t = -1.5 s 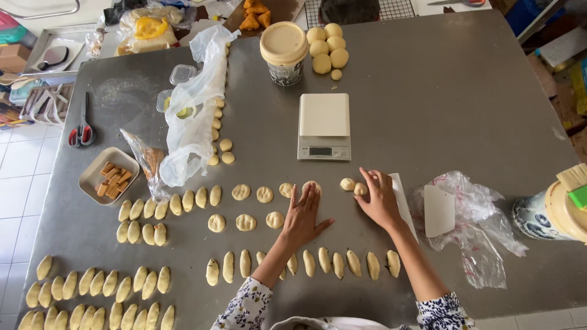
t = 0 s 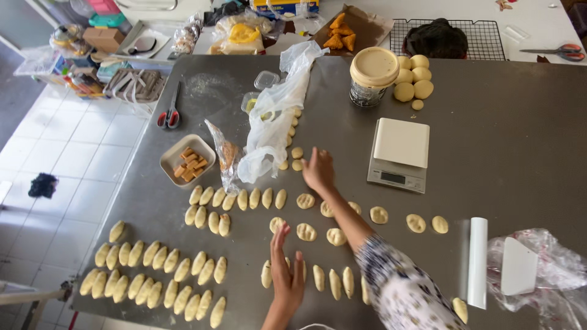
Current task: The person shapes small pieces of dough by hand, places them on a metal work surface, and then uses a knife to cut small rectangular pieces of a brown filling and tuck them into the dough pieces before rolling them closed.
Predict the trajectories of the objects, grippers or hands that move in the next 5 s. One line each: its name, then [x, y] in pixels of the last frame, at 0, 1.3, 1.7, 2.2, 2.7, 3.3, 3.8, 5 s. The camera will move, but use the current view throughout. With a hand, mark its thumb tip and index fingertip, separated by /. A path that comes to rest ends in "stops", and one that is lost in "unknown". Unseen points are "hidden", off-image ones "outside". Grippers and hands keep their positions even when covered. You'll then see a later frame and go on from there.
small dough piece: hidden [424, 242] [449, 258] [485, 281] stops
small dough piece: hidden [372, 237] [396, 252] [430, 274] stops
left hand: [296, 253]/[280, 228] [391, 261]/[380, 233] [408, 285]/[400, 237] [132, 247]/[105, 231] [56, 243]/[52, 237] [62, 222]/[66, 219] [104, 121]/[110, 121] [209, 63]/[211, 65]
right hand: [304, 159]/[317, 145] [420, 254]/[432, 236] [419, 255]/[441, 234] [281, 284]/[303, 263] [124, 321]/[132, 303] [67, 215]/[71, 207] [115, 112]/[121, 109] [101, 166]/[107, 166]

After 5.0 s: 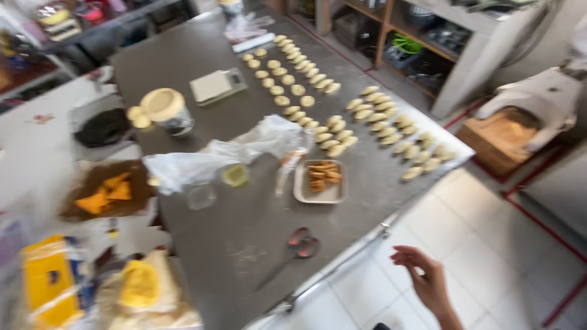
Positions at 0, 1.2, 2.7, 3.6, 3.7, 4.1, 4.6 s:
knife with blue handle: hidden [532, 79] [325, 76] [301, 90] [300, 91] [305, 80] [310, 84]
left hand: [192, 309]/[192, 312] [308, 161]/[296, 186] [324, 89]/[314, 94] [318, 93]/[315, 96] [318, 97]/[315, 99] [322, 89]/[313, 93] [313, 96]/[314, 98]
right hand: [403, 261]/[395, 248] [505, 88]/[505, 95] [327, 80]/[318, 81] [315, 89]/[312, 93] [315, 91]/[312, 94] [320, 82]/[312, 89] [313, 84]/[310, 89]

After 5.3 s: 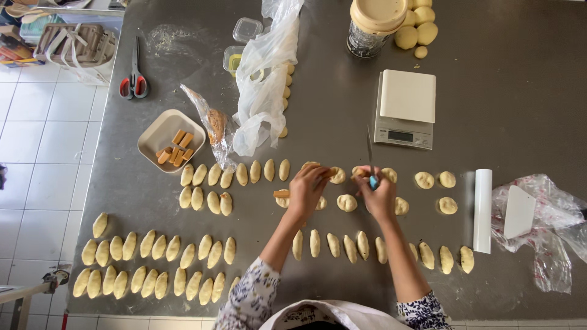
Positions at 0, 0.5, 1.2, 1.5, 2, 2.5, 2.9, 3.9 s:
knife with blue handle: [371, 165] [381, 184] [392, 192] [397, 201] [411, 195] [439, 209] [397, 178] [390, 157]
brown filling piece: [359, 172] [362, 187] [347, 192] stops
left hand: [327, 178]/[325, 167] [329, 180]/[332, 161] [310, 205]/[312, 199] [310, 194]/[311, 186] [193, 140]/[179, 131] [173, 129]/[162, 133] [349, 175]/[349, 159] [369, 157]/[369, 154]
right hand: [357, 176]/[360, 168] [360, 191]/[365, 182] [373, 197]/[375, 188] [387, 198]/[387, 192] [398, 200]/[396, 194] [425, 215]/[423, 208] [379, 185]/[376, 177] [393, 167]/[399, 157]

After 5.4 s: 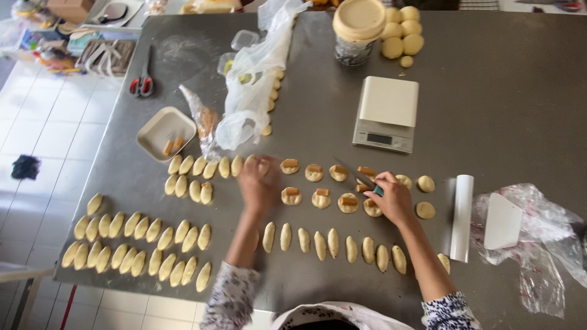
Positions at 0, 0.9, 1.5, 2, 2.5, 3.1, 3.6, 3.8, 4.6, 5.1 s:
knife with blue handle: [363, 179] [426, 165] [474, 168] [459, 163] [435, 185] [457, 199] [492, 243] [493, 250] stops
left hand: [273, 171]/[270, 164] [174, 110]/[172, 107] [420, 191]/[419, 173] [426, 207]/[432, 202] [420, 202]/[426, 194] [425, 216]/[428, 212] [431, 231]/[434, 214] [426, 227]/[431, 212] [413, 212]/[421, 205] [425, 176]/[425, 164]
right hand: [364, 194]/[373, 180] [410, 174]/[418, 159] [437, 179]/[440, 178] [433, 177]/[438, 174] [436, 205]/[438, 200] [436, 212]/[443, 211] [481, 248]/[496, 241] [457, 234]/[465, 222] [432, 217]/[434, 203] [444, 185]/[441, 173]

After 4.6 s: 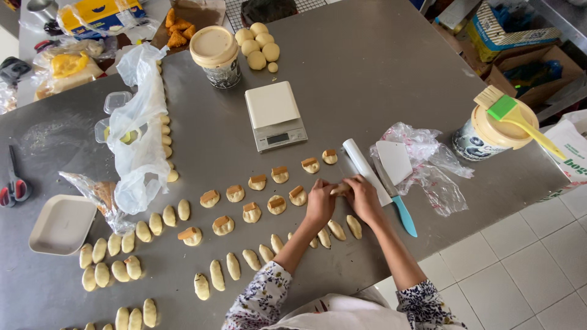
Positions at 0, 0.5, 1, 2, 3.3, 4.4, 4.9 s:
small dough piece: [329, 157] [331, 159] [333, 160] [334, 171] hidden [335, 175] [335, 175]
small dough piece: [310, 165] [310, 165] [310, 165] [310, 165] [312, 172] [316, 192] [312, 167]
left hand: [333, 194]/[336, 185] [328, 160]/[324, 151] [329, 162]/[330, 157] [331, 181]/[328, 169] [308, 174]/[309, 170] [318, 200]/[312, 190] [290, 192]/[290, 191]
right hand: [349, 191]/[345, 179] [346, 162]/[340, 153] [337, 162]/[340, 155] [340, 180]/[338, 170] [319, 173]/[318, 166] [320, 200]/[317, 187] [307, 182]/[305, 178]

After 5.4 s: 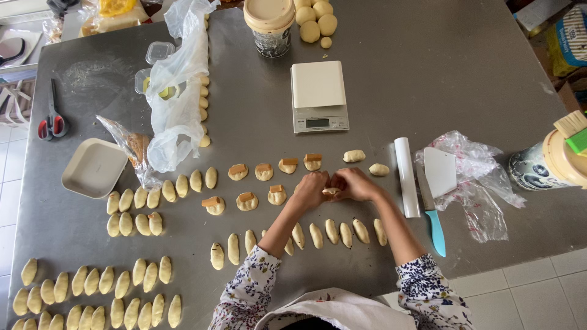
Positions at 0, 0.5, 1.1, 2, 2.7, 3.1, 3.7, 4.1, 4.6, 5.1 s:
small dough piece: [313, 162] [313, 162] [313, 162] [313, 162] [313, 162] [313, 162] [313, 162] [313, 162] [318, 165] [317, 174]
small dough piece: [302, 193] [302, 193] [302, 193] [302, 193] [312, 195] [310, 198] [312, 204] [312, 208] [312, 201] [312, 201]
left hand: [332, 197]/[326, 184] [326, 218]/[327, 207] [324, 202]/[332, 189] [333, 206]/[333, 191] [306, 194]/[306, 188] [307, 213]/[308, 204] [308, 211]/[303, 202] [309, 213]/[306, 203] [312, 155]/[309, 154] [313, 174]/[316, 170]
right hand: [334, 199]/[333, 189] [341, 214]/[333, 202] [344, 195]/[341, 185] [338, 203]/[336, 193] [323, 193]/[312, 187] [317, 204]/[313, 202] [318, 210]/[317, 198] [323, 207]/[316, 203] [323, 154]/[317, 153] [324, 173]/[323, 168]

